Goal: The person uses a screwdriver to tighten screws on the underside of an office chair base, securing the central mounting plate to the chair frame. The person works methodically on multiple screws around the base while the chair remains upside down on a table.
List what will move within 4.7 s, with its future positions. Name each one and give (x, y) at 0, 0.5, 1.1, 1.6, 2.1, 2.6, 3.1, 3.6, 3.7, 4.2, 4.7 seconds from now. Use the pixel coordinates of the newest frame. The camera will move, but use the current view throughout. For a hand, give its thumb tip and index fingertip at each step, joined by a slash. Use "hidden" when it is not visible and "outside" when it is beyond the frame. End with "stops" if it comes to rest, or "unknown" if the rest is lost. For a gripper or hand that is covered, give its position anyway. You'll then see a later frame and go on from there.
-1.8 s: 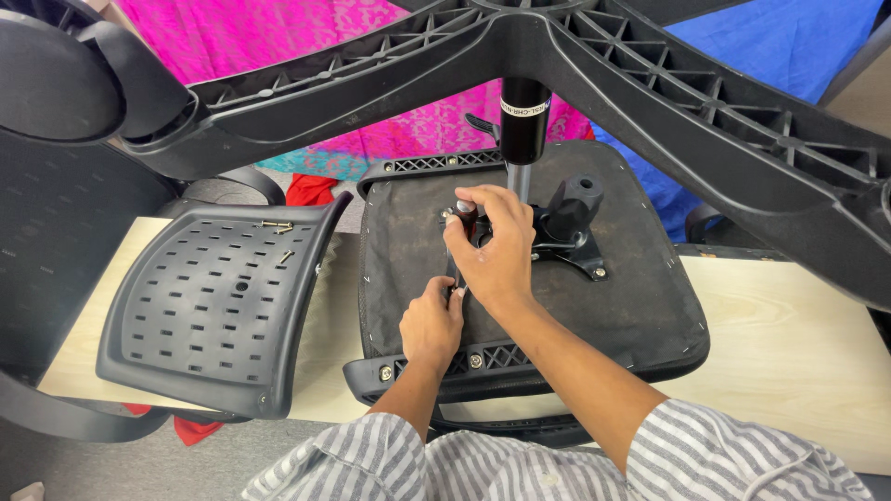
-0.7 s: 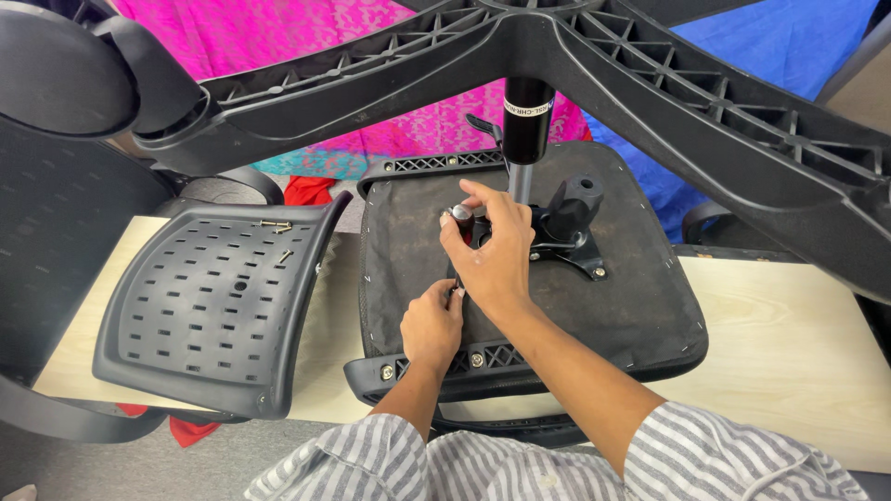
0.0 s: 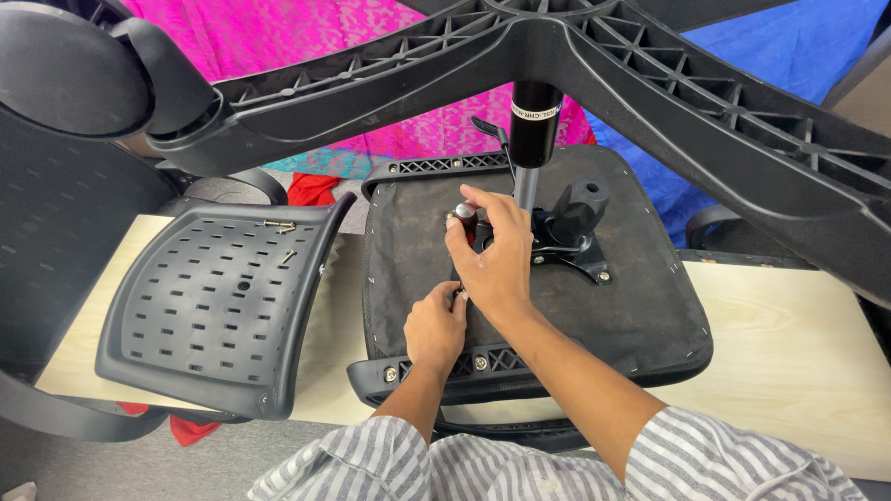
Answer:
red and black screwdriver: (468, 237) (468, 237) (465, 238) (459, 240) (458, 237) (465, 238) (462, 241) (453, 241) (449, 245) (461, 241) (467, 243)
right hand: (453, 225)/(462, 193) (446, 224)/(460, 198) (445, 232)/(455, 204) (445, 236)/(454, 211) (439, 231)/(454, 205) (456, 225)/(460, 199) (443, 240)/(466, 216) (440, 253)/(454, 230) (437, 258)/(449, 239) (450, 252)/(459, 234) (458, 256)/(459, 239)

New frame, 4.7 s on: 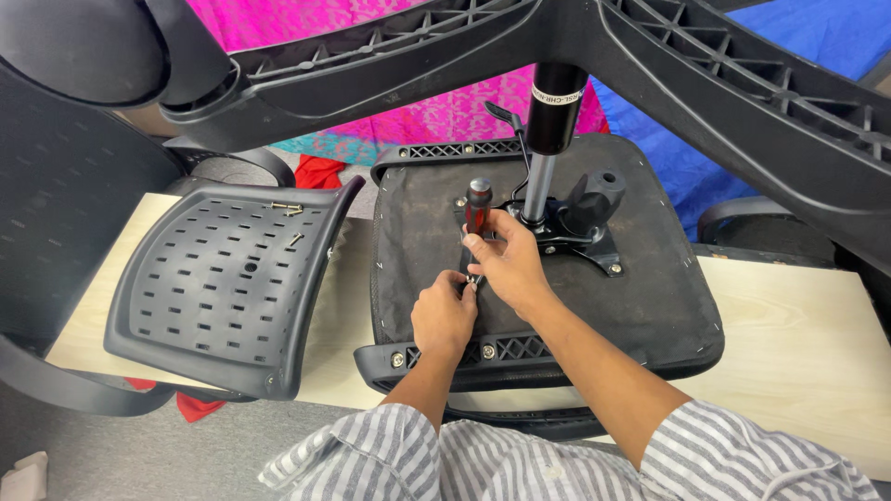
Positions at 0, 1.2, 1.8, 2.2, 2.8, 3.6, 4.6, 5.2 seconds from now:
right hand: (467, 240)/(468, 223) (460, 251)/(473, 212) (461, 243)/(477, 226) (461, 251)/(472, 224) (465, 243)/(478, 246) (460, 245)/(475, 216) stops

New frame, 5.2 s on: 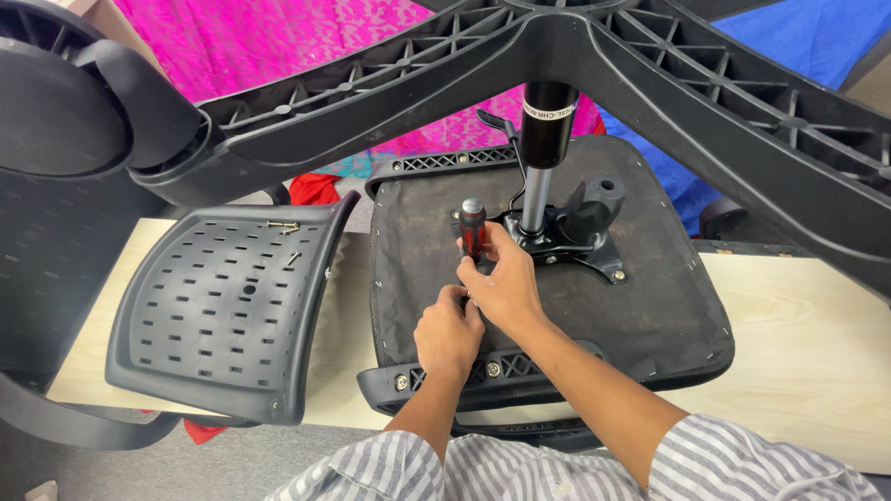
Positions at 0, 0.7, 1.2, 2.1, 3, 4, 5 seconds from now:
right hand: (465, 261)/(467, 231) (457, 260)/(472, 228) (465, 260)/(465, 232) (455, 260)/(474, 225) (458, 249)/(475, 237) (462, 249)/(479, 239) (458, 244)/(474, 214)

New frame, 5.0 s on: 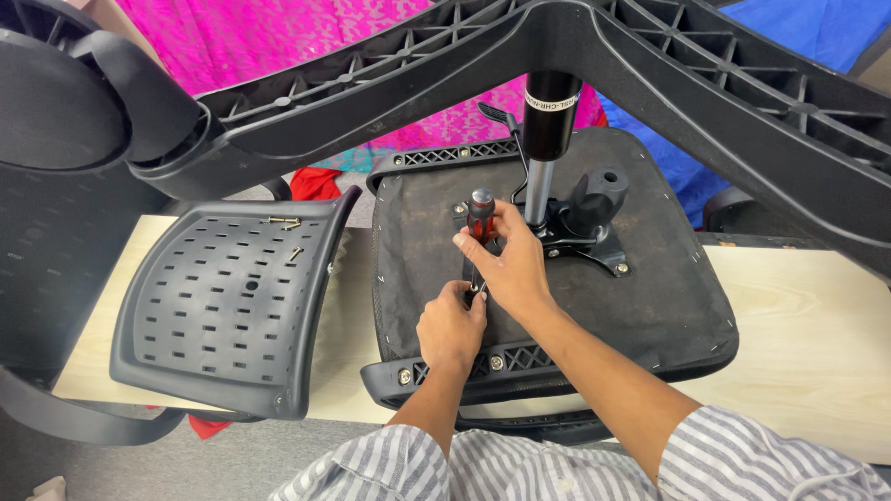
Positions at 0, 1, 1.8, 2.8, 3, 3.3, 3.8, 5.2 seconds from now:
right hand: (459, 238)/(475, 208) (460, 245)/(472, 231) (464, 241)/(470, 221) (471, 237)/(475, 210) (461, 230)/(475, 211) (458, 239)/(476, 212) (464, 242)/(480, 201) (468, 246)/(479, 232)

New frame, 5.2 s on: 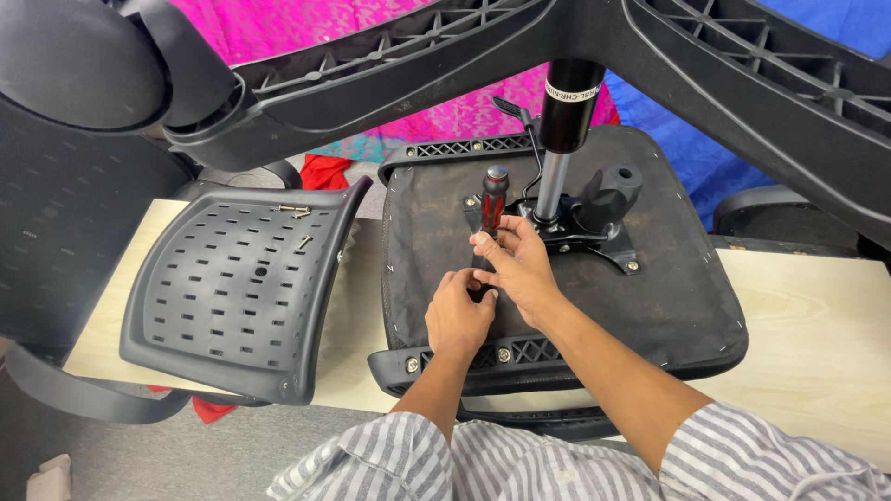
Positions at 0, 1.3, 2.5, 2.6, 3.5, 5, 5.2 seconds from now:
red and black screwdriver: (490, 223) (488, 219) (472, 222) (469, 224) (490, 220) (498, 223) (499, 225)
right hand: (477, 237)/(488, 225) (483, 232)/(490, 223) (476, 237)/(472, 223) (478, 238)/(470, 223) (493, 238)/(483, 222) (490, 235)/(495, 220) (493, 240)/(497, 224)

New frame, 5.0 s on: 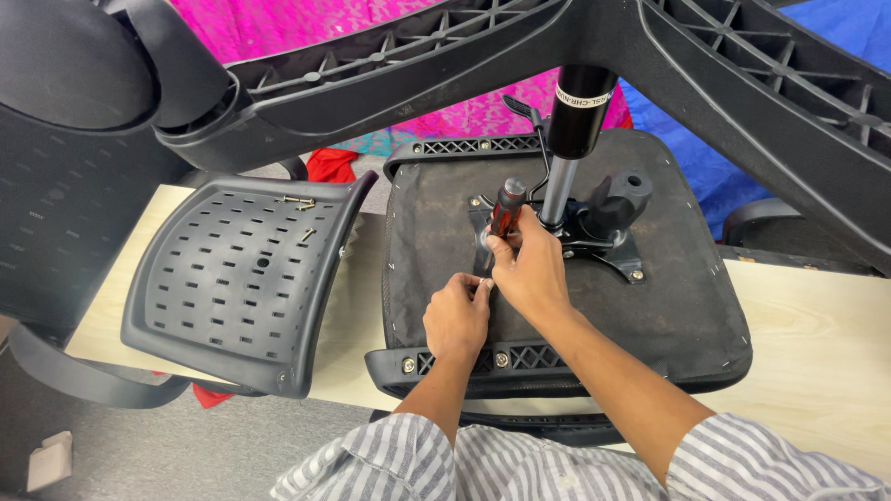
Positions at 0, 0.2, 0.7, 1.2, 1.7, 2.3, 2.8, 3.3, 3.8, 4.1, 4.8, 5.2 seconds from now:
red and black screwdriver: (500, 227) (500, 229) (504, 233) (478, 238) (483, 237) (490, 225) (482, 238) (476, 235) (483, 225) (484, 231) (468, 237) (479, 236)
right hand: (491, 239)/(497, 223) (494, 243)/(499, 228) (494, 245)/(502, 227) (466, 253)/(482, 212) (459, 251)/(485, 234) (478, 238)/(491, 215) (465, 246)/(485, 230) (467, 248)/(478, 214) (474, 227)/(483, 229) (456, 262)/(480, 226) (460, 254)/(473, 232) (472, 250)/(482, 217)

